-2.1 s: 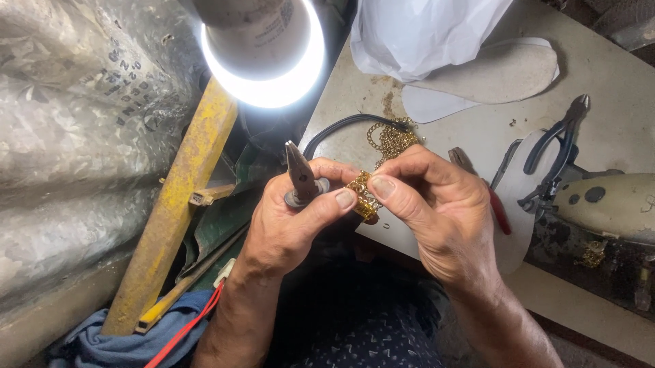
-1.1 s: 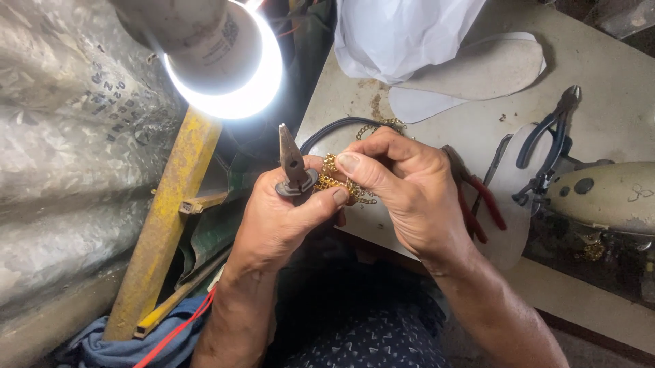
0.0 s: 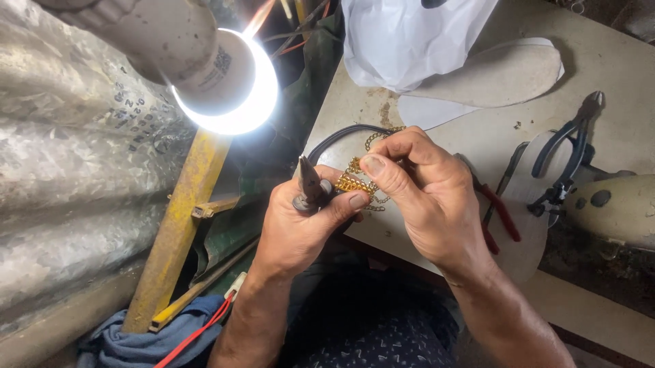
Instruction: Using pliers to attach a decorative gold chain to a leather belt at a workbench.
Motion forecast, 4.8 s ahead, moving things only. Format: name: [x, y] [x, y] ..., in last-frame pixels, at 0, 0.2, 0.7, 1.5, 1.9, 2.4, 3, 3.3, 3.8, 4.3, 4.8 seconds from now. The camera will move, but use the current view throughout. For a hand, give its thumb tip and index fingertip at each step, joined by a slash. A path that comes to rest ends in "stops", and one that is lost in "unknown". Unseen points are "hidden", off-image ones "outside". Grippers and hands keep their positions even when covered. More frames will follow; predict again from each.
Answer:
needle-nose pliers: [310, 186] [306, 193] [308, 193] [307, 187] [295, 183] [300, 181] [281, 177] [222, 191] [178, 209] [182, 220] [188, 218]
black leather belt with gold chain: [354, 181] [353, 184] [353, 183] [356, 182] [357, 178] [356, 179] [336, 176] [299, 184] [274, 177] [274, 188] [278, 194]
left hand: [365, 197]/[356, 200] [357, 196]/[357, 200] [357, 198]/[355, 202] [358, 199]/[354, 190] [331, 181]/[348, 172] [342, 188]/[351, 165] [327, 182]/[333, 159] [292, 176]/[288, 168] [239, 181]/[241, 178] [239, 192]/[239, 190] [243, 191]/[244, 187]
right hand: [370, 161]/[371, 169] [367, 162]/[365, 168] [369, 161]/[364, 165] [373, 157]/[369, 161] [373, 158]/[370, 160] [370, 158]/[367, 166] [339, 165]/[338, 167] [298, 174]/[307, 172] [292, 201]/[294, 178] [290, 212]/[297, 189] [292, 220]/[294, 187]

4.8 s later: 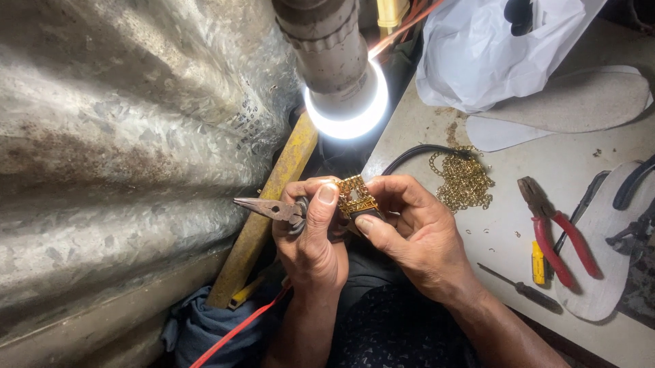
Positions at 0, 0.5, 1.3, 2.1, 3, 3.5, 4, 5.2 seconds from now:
needle-nose pliers: [279, 211] [283, 211] [294, 207] [296, 203] [302, 201] [305, 204] stops
black leather belt with gold chain: [355, 198] [361, 196] [374, 196] [373, 196] [380, 193] [380, 193] [383, 195] [383, 208]
left hand: [327, 191]/[327, 189] [332, 191]/[332, 191] [347, 193]/[346, 197] [346, 190]/[344, 193] [354, 189]/[351, 192] [353, 192]/[357, 192] [356, 193]/[358, 192] [355, 197]/[357, 193]
right hand: [364, 223]/[368, 194] [369, 220]/[371, 192] [372, 209]/[362, 185] [368, 214]/[367, 197] [375, 206]/[373, 200] [380, 203]/[377, 200] [380, 204]/[384, 195] [392, 190]/[368, 192]

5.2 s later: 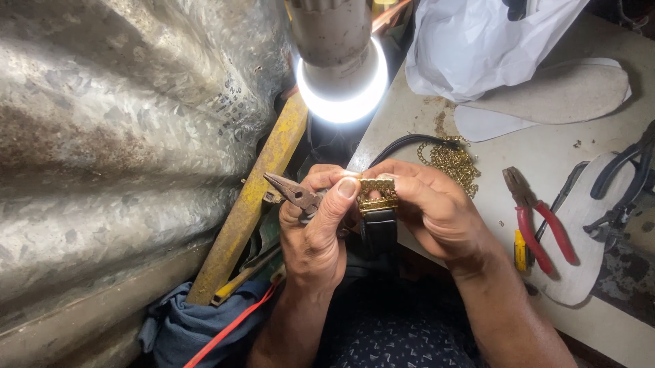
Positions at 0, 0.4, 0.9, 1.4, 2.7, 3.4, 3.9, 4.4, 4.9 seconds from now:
needle-nose pliers: [299, 195] [300, 196] [303, 197] [304, 197] [311, 191] [310, 190] [309, 190] [319, 193] [327, 194]
black leather belt with gold chain: [377, 198] [377, 200] [379, 201] [380, 200] [386, 198] [387, 195] [384, 190] [385, 192] [390, 185]
left hand: [349, 187]/[350, 183] [351, 188]/[352, 183] [355, 190]/[356, 186] [355, 189]/[357, 185] [363, 185]/[363, 182] [362, 184]/[359, 178] [360, 182]/[360, 177] [368, 185]/[368, 173] [383, 199]/[377, 182]
right hand: [386, 180]/[361, 182] [379, 193]/[365, 187] [382, 198]/[368, 188] [383, 190]/[380, 176] [387, 192]/[386, 175] [415, 181]/[404, 167] [390, 200]/[399, 171] [394, 186]/[389, 185] [403, 179]/[397, 181]

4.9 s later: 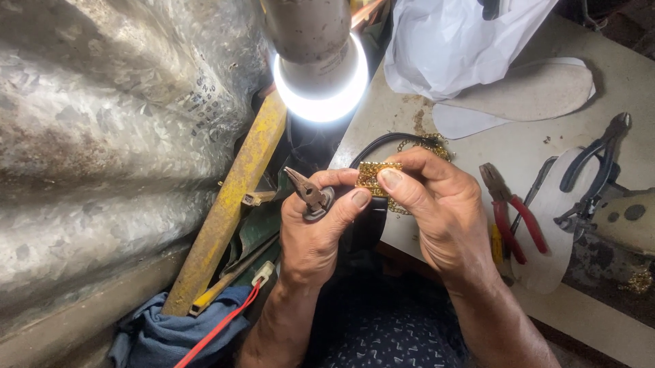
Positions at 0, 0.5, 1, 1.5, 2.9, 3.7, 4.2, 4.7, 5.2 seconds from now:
needle-nose pliers: [309, 192] [309, 191] [311, 184] [314, 183] [313, 169] [315, 194] [318, 199] [314, 196] [321, 198]
black leather belt with gold chain: [372, 181] [377, 182] [376, 185] [372, 187] [377, 197] [382, 188] [381, 188] [385, 185] [387, 181]
left hand: [366, 195]/[359, 178] [360, 192]/[359, 182] [360, 191]/[364, 181] [356, 191]/[364, 184] [366, 193]/[351, 180] [379, 210]/[368, 179] [372, 205]/[369, 186] [371, 203]/[369, 186] [375, 197]/[372, 185]
right hand: [385, 175]/[379, 177] [389, 175]/[388, 169] [390, 178]/[389, 172] [386, 182]/[389, 179] [389, 189]/[390, 184] [398, 186]/[397, 180] [397, 188]/[396, 182] [403, 185]/[402, 176] [404, 181]/[403, 171]

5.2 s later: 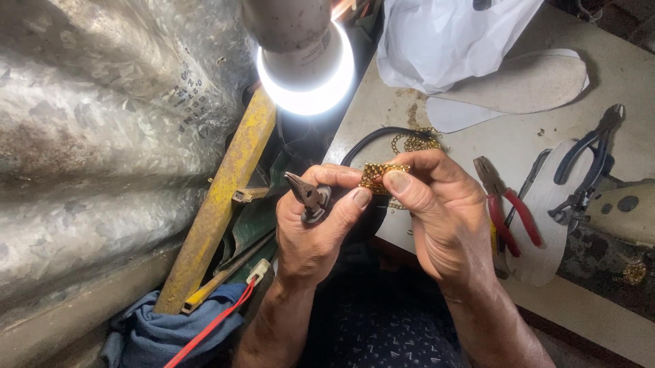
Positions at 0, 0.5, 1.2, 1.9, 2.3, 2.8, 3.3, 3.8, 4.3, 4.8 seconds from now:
needle-nose pliers: [309, 196] [312, 190] [330, 215] [330, 197] [327, 191] [326, 193] [328, 209] [326, 203] [332, 203] [333, 200]
black leather belt with gold chain: [376, 179] [375, 178] [381, 185] [383, 193] [381, 191] [380, 186] [376, 185] [376, 190] [378, 196] [384, 199]
left hand: [363, 195]/[360, 182] [374, 199]/[359, 172] [377, 196]/[373, 189] [378, 202]/[377, 197] [371, 196]/[371, 194] [366, 191]/[369, 192] [366, 191]/[365, 197] [363, 193]/[361, 200] [368, 195]/[364, 198] [369, 195]/[365, 196]
right hand: [392, 178]/[392, 169] [392, 178]/[393, 170] [397, 188]/[388, 161] [392, 186]/[387, 191] [390, 177]/[385, 182] [386, 174]/[374, 169] [382, 175]/[367, 175] [383, 181]/[364, 184] stops

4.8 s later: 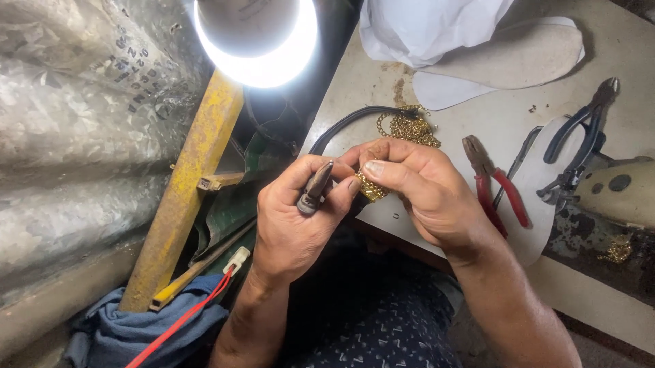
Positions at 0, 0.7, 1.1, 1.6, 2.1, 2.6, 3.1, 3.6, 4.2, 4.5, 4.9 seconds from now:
needle-nose pliers: [315, 189] [318, 240] [311, 213] [317, 201] [315, 201] [314, 202] [309, 175] [306, 166] [308, 170] [312, 171] [292, 175]
black leather belt with gold chain: [370, 187] [375, 188] [360, 192] [353, 199] [343, 195] [345, 204] [349, 194] [347, 187] [347, 193] [354, 198] [347, 197]
left hand: [355, 182]/[350, 184] [328, 256]/[307, 212] [330, 210]/[315, 209] [341, 204]/[324, 191] [337, 206]/[319, 196] [331, 207]/[318, 197] [336, 189]/[317, 179] [334, 181]/[313, 171] [331, 180]/[314, 177] [343, 192]/[326, 185] [333, 200]/[311, 189]
right hand: [369, 164]/[353, 172] [387, 166]/[359, 164] [367, 175]/[356, 174] [357, 187]/[349, 191] [349, 197]/[342, 201] [346, 197]/[338, 203] [355, 182]/[334, 178] [356, 173]/[338, 174] [356, 185]/[342, 180] [362, 188]/[347, 185] [350, 182]/[340, 185]

